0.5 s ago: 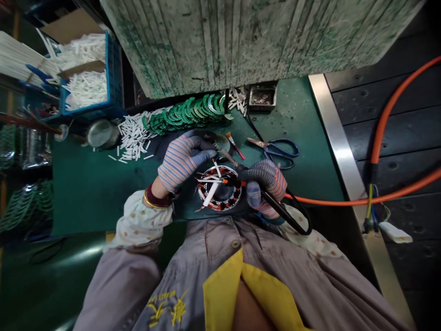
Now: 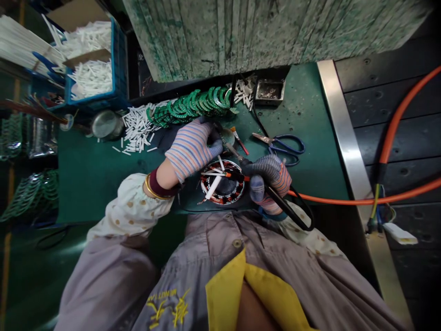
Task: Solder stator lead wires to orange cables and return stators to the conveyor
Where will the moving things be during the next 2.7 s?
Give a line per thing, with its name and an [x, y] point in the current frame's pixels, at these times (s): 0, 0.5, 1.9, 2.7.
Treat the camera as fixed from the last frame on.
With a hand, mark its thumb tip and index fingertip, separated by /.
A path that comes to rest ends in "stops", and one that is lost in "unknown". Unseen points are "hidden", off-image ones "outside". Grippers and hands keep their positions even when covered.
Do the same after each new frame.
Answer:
black soldering iron: [254, 173] [262, 170] [276, 95] [276, 95]
blue and black marker pen: hidden [169, 163] [170, 160] [185, 148]
curved green circuit board: [219, 136] [220, 137] [233, 129] [237, 133]
left hand: [214, 142]/[213, 140] [215, 141]/[212, 141] [224, 143]/[224, 145] [186, 153]/[182, 149]
right hand: [247, 176]/[237, 173] [264, 172]/[249, 170] [243, 162]/[241, 148] [235, 153]/[234, 148]

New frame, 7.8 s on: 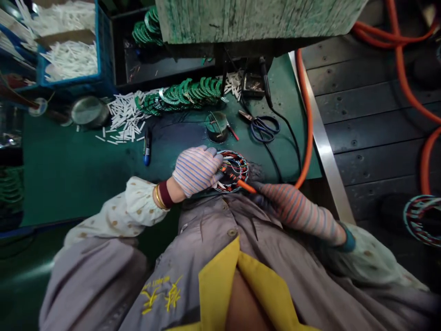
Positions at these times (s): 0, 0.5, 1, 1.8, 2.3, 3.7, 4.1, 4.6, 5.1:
round stator with orange cable: [230, 171] [228, 171] [223, 162] stops
black soldering iron: [266, 83] [266, 83] [266, 83] [266, 83] [266, 83] [283, 92] [237, 119] [234, 134] [244, 151]
short white insulating sleeve: hidden hidden hidden [210, 127] [215, 131] [220, 145] stops
left hand: [217, 168]/[213, 164] [226, 146]/[221, 152] [212, 122]/[207, 133] [211, 124]/[211, 124] [226, 125]/[216, 129] [231, 134]/[216, 142] [231, 131]/[219, 140] [226, 133]/[217, 133] [216, 140]/[211, 135]
right hand: [259, 192]/[248, 186] [251, 161]/[243, 154] [218, 137]/[221, 146] [216, 129]/[226, 148] [216, 136]/[218, 146] [264, 94]/[263, 85] [232, 140]/[227, 125] [226, 149]/[226, 144] [246, 170]/[235, 161]

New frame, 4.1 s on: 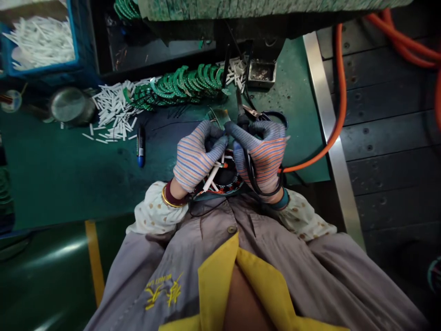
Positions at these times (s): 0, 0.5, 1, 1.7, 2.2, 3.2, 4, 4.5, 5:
black soldering iron: [243, 124] [237, 137] [249, 164] [249, 164] [252, 164] [238, 130] [238, 129] [242, 145] [246, 164]
left hand: [235, 135]/[220, 143] [229, 135]/[218, 133] [217, 141]/[211, 135] [222, 144]/[208, 137] [221, 142]/[207, 138] [228, 139]/[209, 137] [219, 137]/[214, 137] [216, 135]/[207, 137] [215, 136]/[209, 136]
right hand: [234, 143]/[230, 126] [228, 150]/[227, 144] [251, 180]/[238, 168] [242, 181]/[234, 170] [249, 176]/[236, 168] [230, 133]/[221, 125] [228, 141]/[224, 129] unknown

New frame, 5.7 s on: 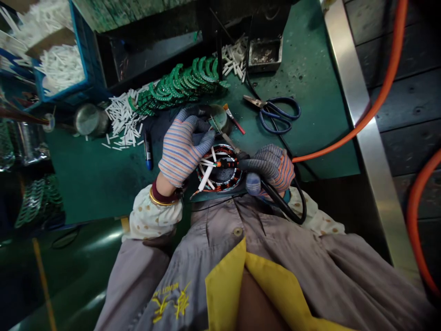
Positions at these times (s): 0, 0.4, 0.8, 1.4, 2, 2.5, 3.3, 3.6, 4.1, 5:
black soldering iron: [248, 163] [248, 162] [248, 162] [252, 159] [234, 123] [233, 123] [247, 159] [248, 159] [233, 142] [234, 123]
left hand: [210, 132]/[204, 137] [211, 133]/[208, 135] [209, 133]/[207, 134] [209, 133]/[208, 136] [211, 130]/[205, 134] [211, 132]/[207, 132] [206, 131]/[205, 132] [211, 132]/[204, 133] [213, 130]/[206, 130] [213, 128]/[206, 128]
right hand: [239, 180]/[231, 166] [242, 178]/[231, 167] [236, 177]/[230, 168] [247, 172]/[234, 162] [222, 137]/[218, 123] [221, 137]/[219, 128] [241, 171]/[231, 166] [242, 173]/[232, 165] [230, 157]/[218, 146] [227, 136]/[217, 124]

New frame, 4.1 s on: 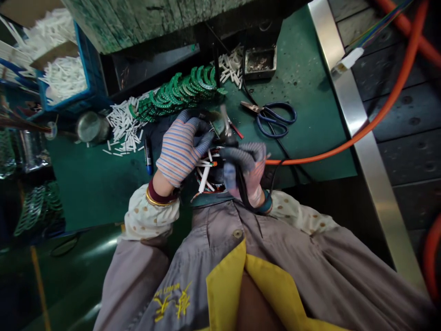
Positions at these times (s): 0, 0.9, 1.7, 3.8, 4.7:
black soldering iron: [233, 147] [233, 128] [246, 160] [247, 156] [233, 119]
right hand: [230, 162]/[218, 152] [226, 142]/[216, 130] [244, 175]/[233, 167] [236, 170]/[231, 160] [221, 136]/[219, 126]

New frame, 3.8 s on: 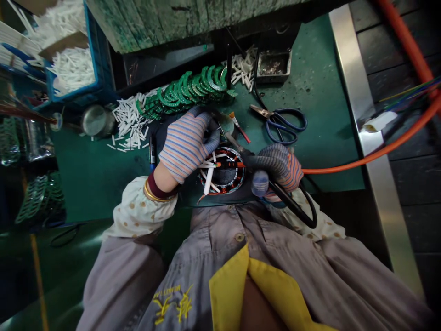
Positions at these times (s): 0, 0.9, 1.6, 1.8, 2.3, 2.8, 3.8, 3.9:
black soldering iron: [253, 160] [240, 122] [251, 158] [251, 159] [252, 158] [310, 72] [272, 76] [272, 76]
blue and black marker pen: [152, 153] [152, 153] [152, 153] [152, 153] [152, 153] [152, 153] [178, 184] [173, 167]
curved green circuit board: [218, 125] [217, 122] [217, 126] [217, 127] [216, 126] [217, 126] [208, 136] hidden
left hand: [214, 134]/[210, 133] [214, 132]/[210, 132] [211, 132]/[211, 132] [211, 131]/[210, 131] [210, 131]/[208, 131] [209, 128]/[207, 130] [185, 181]/[191, 174] [173, 171]/[180, 161]
right hand: [241, 174]/[235, 163] [227, 138]/[226, 128] [250, 175]/[236, 162] [247, 173]/[234, 162] [252, 173]/[235, 162] [286, 58]/[283, 39] [238, 182]/[230, 172] [227, 183]/[221, 183]

